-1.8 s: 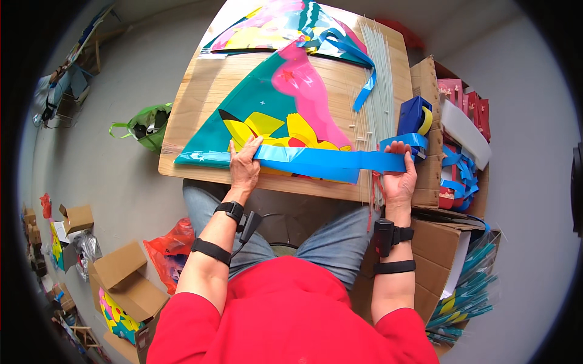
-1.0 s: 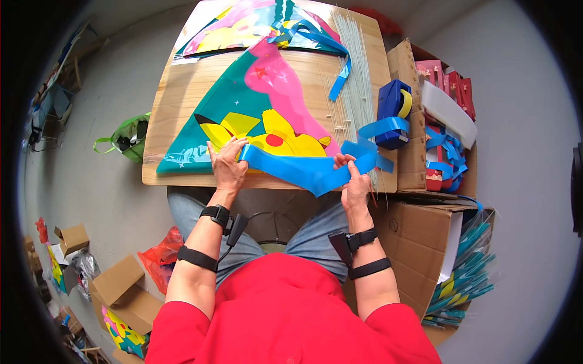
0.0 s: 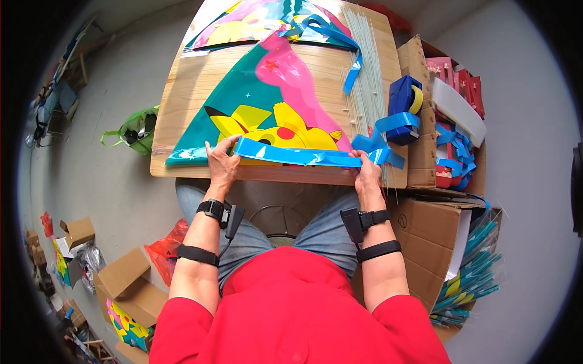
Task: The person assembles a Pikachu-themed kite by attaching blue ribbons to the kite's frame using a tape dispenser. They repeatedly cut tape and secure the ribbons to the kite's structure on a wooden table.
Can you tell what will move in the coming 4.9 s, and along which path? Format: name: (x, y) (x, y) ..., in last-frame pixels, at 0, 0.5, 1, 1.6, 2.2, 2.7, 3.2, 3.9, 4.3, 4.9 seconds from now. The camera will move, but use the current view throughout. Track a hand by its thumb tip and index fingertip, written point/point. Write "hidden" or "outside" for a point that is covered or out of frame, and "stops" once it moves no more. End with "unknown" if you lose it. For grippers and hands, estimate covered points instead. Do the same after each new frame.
long blue plastic ribbon: (312, 158) (311, 158) (313, 159) (341, 159) (330, 156) (317, 153) (293, 152) (318, 157) (339, 160) (327, 154)
left hand: (243, 145)/(241, 137) (237, 154)/(236, 135) (232, 163)/(236, 135) (230, 159)/(235, 134) (236, 156)/(236, 135) (240, 154)/(235, 134) (230, 156)/(229, 141) (227, 160)/(225, 141) (220, 162)/(222, 141) (225, 158)/(224, 141)
right hand: (362, 153)/(358, 151) (366, 154)/(360, 151) (369, 155)/(363, 152) (483, 163)/(479, 153) (457, 129)/(449, 120) (431, 134)/(423, 128) (314, 161)/(312, 157) (434, 149)/(429, 141) (467, 153)/(460, 147) (420, 123)/(410, 119)

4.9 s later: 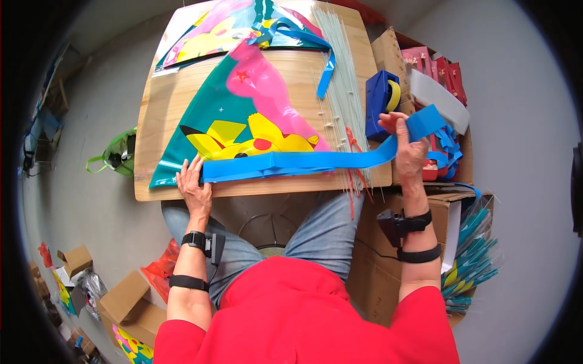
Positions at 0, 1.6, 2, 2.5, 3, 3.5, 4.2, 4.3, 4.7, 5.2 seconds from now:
long blue plastic ribbon: (305, 162) (289, 166) (303, 159) (313, 165) (315, 165) (315, 166) (323, 165) (325, 164) (335, 164) (295, 159)
left hand: (206, 175)/(203, 159) (212, 175)/(213, 159) (213, 178)/(214, 160) (211, 177)/(212, 159) (218, 180)/(212, 156) (218, 179)/(213, 150) (238, 187)/(220, 150) (258, 190)/(254, 154) (318, 198)/(324, 168) (231, 176)/(241, 163)
right hand: (399, 120)/(388, 117) (340, 139)/(334, 116) (423, 90)/(412, 83) (445, 141)/(438, 136) (441, 129)/(434, 123) (445, 117)/(436, 109) (441, 111)/(431, 103) (441, 111)/(430, 103) (433, 102)/(421, 94) (255, 144)/(250, 127)

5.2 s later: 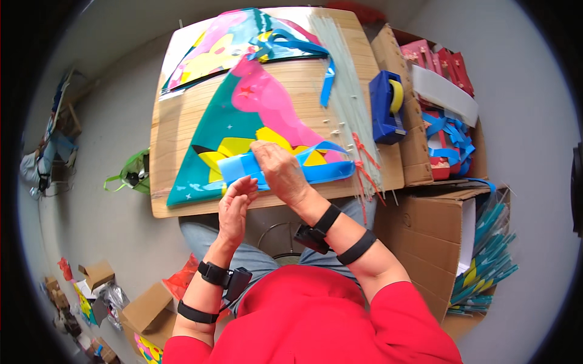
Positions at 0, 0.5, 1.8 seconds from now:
long blue plastic ribbon: (302, 170) (297, 168) (282, 172)
left hand: (243, 190)/(252, 177) (235, 169)/(231, 168) (229, 167)/(220, 158)
right hand: (262, 159)/(256, 143) (263, 169)/(263, 154) (344, 145)/(341, 143)

